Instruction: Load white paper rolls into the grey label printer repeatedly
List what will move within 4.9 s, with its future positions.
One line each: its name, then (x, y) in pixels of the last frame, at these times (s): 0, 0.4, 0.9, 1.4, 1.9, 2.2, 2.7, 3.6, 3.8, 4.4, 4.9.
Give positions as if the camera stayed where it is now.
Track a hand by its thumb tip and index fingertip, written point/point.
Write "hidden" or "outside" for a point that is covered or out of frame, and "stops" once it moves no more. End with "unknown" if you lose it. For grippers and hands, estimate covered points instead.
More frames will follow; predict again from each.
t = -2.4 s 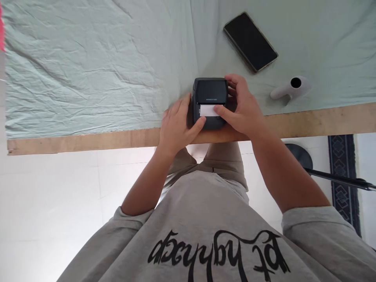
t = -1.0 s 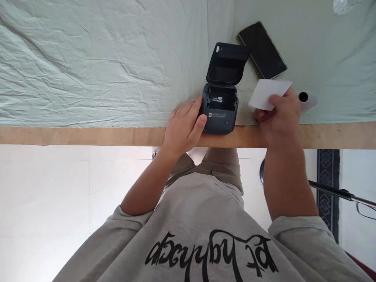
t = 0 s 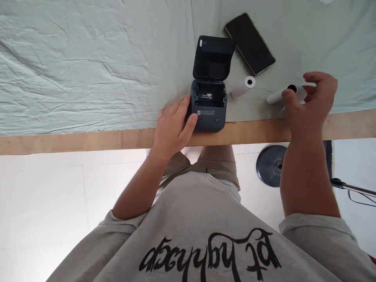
grey label printer: (209, 97) (210, 98) (208, 97) (206, 102) (207, 99) (208, 94) (208, 95) (209, 104) stops
white paper roll with wide black core: (285, 96) (285, 95) (268, 83) (206, 87) (208, 95) (208, 102) (210, 106) (210, 114) stops
left hand: (198, 114)/(196, 96) (198, 114)/(195, 96) (197, 114)/(192, 97) (195, 114)/(191, 98) (195, 115)/(191, 98) (200, 110)/(193, 95) (201, 115)/(192, 95) (208, 124)/(204, 97) (209, 126)/(204, 97) (211, 134)/(193, 93) (207, 135)/(192, 96)
right hand: (278, 101)/(303, 77) (271, 101)/(280, 86) (260, 99)/(277, 73) (209, 89)/(198, 79) (213, 103)/(208, 105) (211, 121)/(205, 122) (223, 80)/(219, 46) (224, 107)/(216, 101) (226, 109)/(214, 102) (228, 111)/(218, 100) (227, 109)/(221, 92)

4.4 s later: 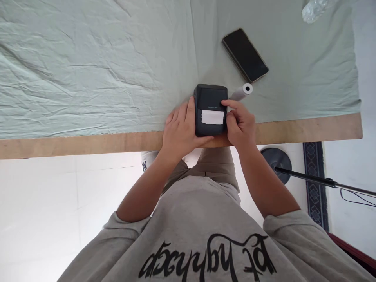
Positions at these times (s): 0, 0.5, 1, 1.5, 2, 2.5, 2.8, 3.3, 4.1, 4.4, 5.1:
grey label printer: (211, 110) (210, 107) (210, 109) (211, 107) (209, 103) stops
white paper roll with wide black core: (213, 118) (213, 118) (213, 118) (213, 118) (210, 104) (264, 60) (287, 84) (266, 90) (271, 88) stops
left hand: (212, 136)/(195, 97) (208, 137)/(194, 100) (208, 137)/(194, 102) (210, 128)/(191, 100) (208, 127)/(192, 101) (203, 120)/(192, 102) (204, 120)/(194, 102) (203, 122)/(193, 102) stops
right hand: (229, 113)/(219, 103) (228, 111)/(222, 96) (227, 112)/(222, 97) (221, 108)/(228, 88) (214, 96)/(207, 88) (264, 72)/(272, 38) (269, 82)/(274, 87) (255, 99)/(273, 78) (236, 98)/(232, 83) (235, 98)/(234, 84) (228, 101)/(235, 89)

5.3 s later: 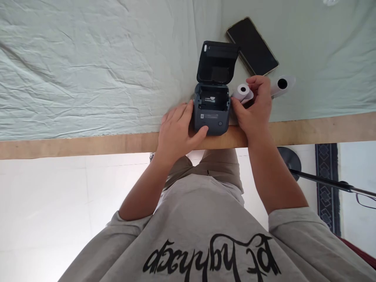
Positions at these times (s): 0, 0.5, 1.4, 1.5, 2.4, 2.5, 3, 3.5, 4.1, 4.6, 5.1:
grey label printer: (212, 100) (212, 103) (213, 100) (212, 100) (213, 108) stops
white paper roll with small core: (242, 93) (234, 88) (212, 108) (212, 108) (214, 119) stops
left hand: (205, 127)/(194, 103) (204, 127)/(195, 103) (203, 117)/(197, 102) (205, 113)/(197, 99) (207, 119)/(196, 99) (206, 119)/(196, 99) (209, 120)/(203, 96) (208, 121)/(204, 97) (210, 126)/(194, 96) (211, 139)/(193, 101) (210, 138)/(197, 102)
right hand: (229, 99)/(242, 85) (226, 98)/(234, 79) (216, 122)/(211, 123) (215, 124)/(209, 124) (238, 93)/(242, 81) (225, 95)/(232, 81) (214, 102)/(217, 88) (216, 104)/(217, 88) (221, 103)/(220, 87) (223, 102)/(221, 86) (227, 106)/(228, 86)

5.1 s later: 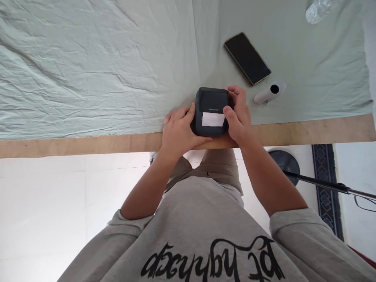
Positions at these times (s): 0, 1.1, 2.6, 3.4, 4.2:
white paper roll with small core: (213, 119) (213, 119) (252, 102) (245, 101) (245, 101)
white paper roll with wide black core: (269, 93) (269, 93) (269, 93) (270, 96) (217, 97)
left hand: (209, 138)/(197, 104) (205, 124)/(195, 105) (200, 120)/(195, 104) (202, 119)/(195, 105) (203, 125)/(195, 105)
right hand: (225, 108)/(225, 90) (221, 104)/(228, 86) (234, 103)/(244, 104) (256, 97)/(274, 77) (216, 105)/(213, 90)

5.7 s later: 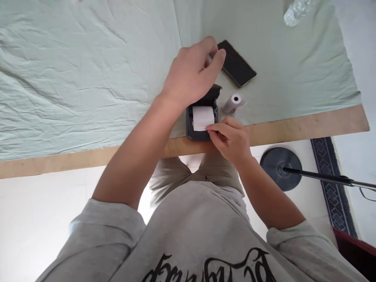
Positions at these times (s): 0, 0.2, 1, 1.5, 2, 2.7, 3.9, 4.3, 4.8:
grey label printer: (203, 118) (203, 118) (204, 126) (203, 117) (202, 118) (201, 118) (201, 116) (200, 111) (198, 110)
white paper roll with wide black core: (203, 117) (203, 125) (205, 126) (203, 125) (203, 125) (203, 125) (203, 125) (201, 113) (226, 87)
left hand: (223, 53)/(220, 68) (225, 51)/(222, 67) (224, 68)/(220, 88) (185, 116)/(181, 106) (205, 144)/(186, 111) (203, 143)/(189, 109) (194, 129)/(190, 118) (193, 129)/(189, 117) (184, 124)/(188, 117)
right hand: (211, 130)/(204, 132) (211, 131)/(204, 134) (212, 133)/(211, 134) (221, 119)/(221, 126) (216, 119)/(213, 125) (202, 143)/(209, 127) (207, 116)/(203, 103) (202, 110)/(201, 106) (229, 87)/(222, 72)

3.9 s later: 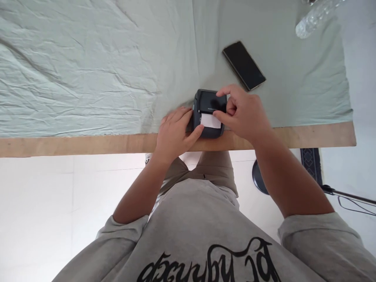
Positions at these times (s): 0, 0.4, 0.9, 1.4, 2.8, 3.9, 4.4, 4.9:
grey label printer: (209, 113) (209, 108) (208, 106) (210, 106) (213, 99) (213, 99) (210, 108) (210, 108)
white paper roll with small core: (243, 104) (243, 104) (243, 104) (243, 104) (223, 131) (227, 135) (212, 95) (210, 103)
white paper roll with wide black core: (210, 121) (210, 110) (249, 85) (277, 103) (270, 105) stops
left hand: (201, 125)/(197, 113) (201, 125)/(196, 113) (194, 118)/(195, 112) (196, 121)/(196, 111) (233, 134)/(220, 116) (203, 122)/(221, 134) (205, 119)/(199, 101) (203, 118)/(197, 100)
right hand: (215, 113)/(213, 99) (210, 106)/(210, 102) (248, 85)/(241, 70) (260, 104)/(269, 104) (220, 134)/(229, 125) (225, 141)/(232, 139) (213, 102)/(214, 99) (212, 104)/(210, 103)

